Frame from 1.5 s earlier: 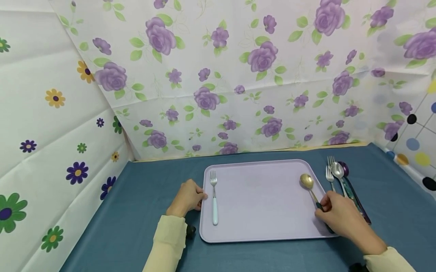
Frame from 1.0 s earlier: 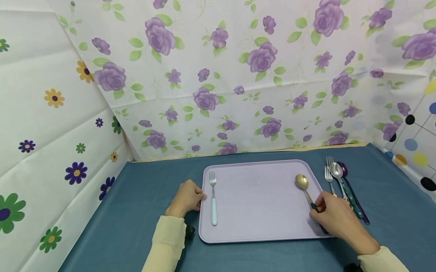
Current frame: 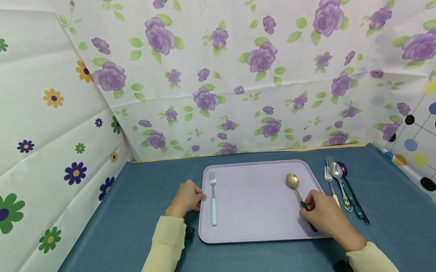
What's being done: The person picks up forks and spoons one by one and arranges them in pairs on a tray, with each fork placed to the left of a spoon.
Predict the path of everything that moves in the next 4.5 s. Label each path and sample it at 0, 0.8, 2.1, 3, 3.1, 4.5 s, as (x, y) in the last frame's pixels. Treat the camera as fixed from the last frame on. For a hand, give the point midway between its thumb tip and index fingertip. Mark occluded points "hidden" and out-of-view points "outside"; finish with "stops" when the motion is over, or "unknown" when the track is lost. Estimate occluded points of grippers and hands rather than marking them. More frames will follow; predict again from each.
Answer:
gold spoon with dark green handle: (300, 200) (293, 200) (283, 200) (276, 199) (275, 200) (267, 198)
right hand: (299, 206) (292, 205) (281, 204) (273, 203) (273, 203) (265, 202)

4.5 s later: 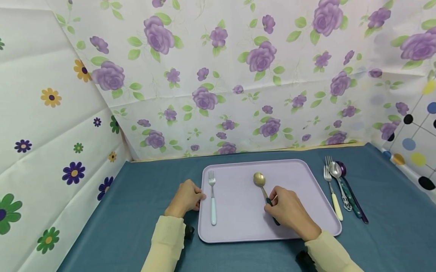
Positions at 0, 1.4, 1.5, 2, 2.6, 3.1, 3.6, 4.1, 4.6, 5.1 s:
gold spoon with dark green handle: (266, 198) (254, 197) (253, 197) (250, 197) (246, 196) (240, 197) (236, 197) (233, 197) (230, 197) (229, 197)
right hand: (264, 201) (253, 200) (252, 201) (248, 201) (245, 200) (239, 201) (235, 201) (233, 201) (229, 201) (227, 201)

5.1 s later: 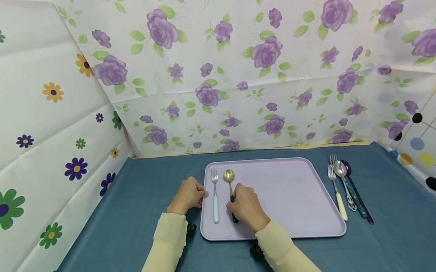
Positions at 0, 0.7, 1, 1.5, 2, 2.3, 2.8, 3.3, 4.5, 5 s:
right hand: (230, 199) (226, 199) (225, 199) (223, 199) (222, 198) (222, 199) (221, 199) (219, 195) (211, 201) (210, 201)

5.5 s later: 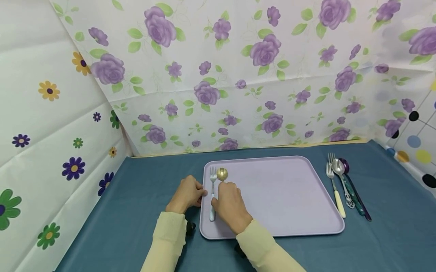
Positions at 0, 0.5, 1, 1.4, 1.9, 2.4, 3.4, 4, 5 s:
right hand: (214, 196) (221, 199) (221, 200) (220, 201) (220, 201) (220, 200) (241, 201) (259, 200) (284, 194)

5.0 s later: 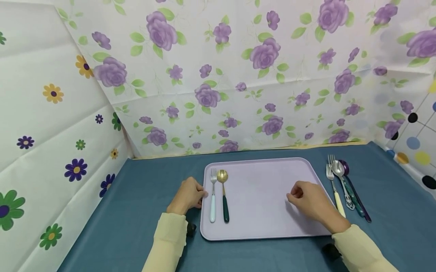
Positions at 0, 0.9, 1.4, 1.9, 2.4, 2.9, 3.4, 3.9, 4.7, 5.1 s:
right hand: (285, 195) (311, 190) (318, 187) (322, 188) (330, 193) (332, 201) (330, 201) (329, 200) (328, 199) (326, 198)

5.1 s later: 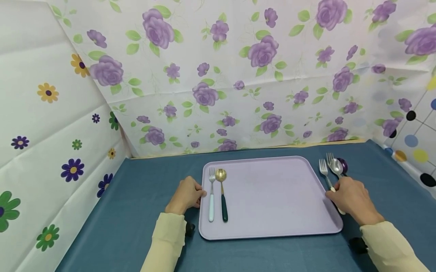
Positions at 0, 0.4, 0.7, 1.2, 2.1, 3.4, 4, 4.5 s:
fork with pale yellow handle: (331, 187) (331, 186) (327, 185) (324, 186) (318, 185) (310, 187) (306, 188) (305, 188)
right hand: (325, 196) (324, 195) (321, 195) (318, 195) (313, 192) (305, 192) (302, 193) (300, 193)

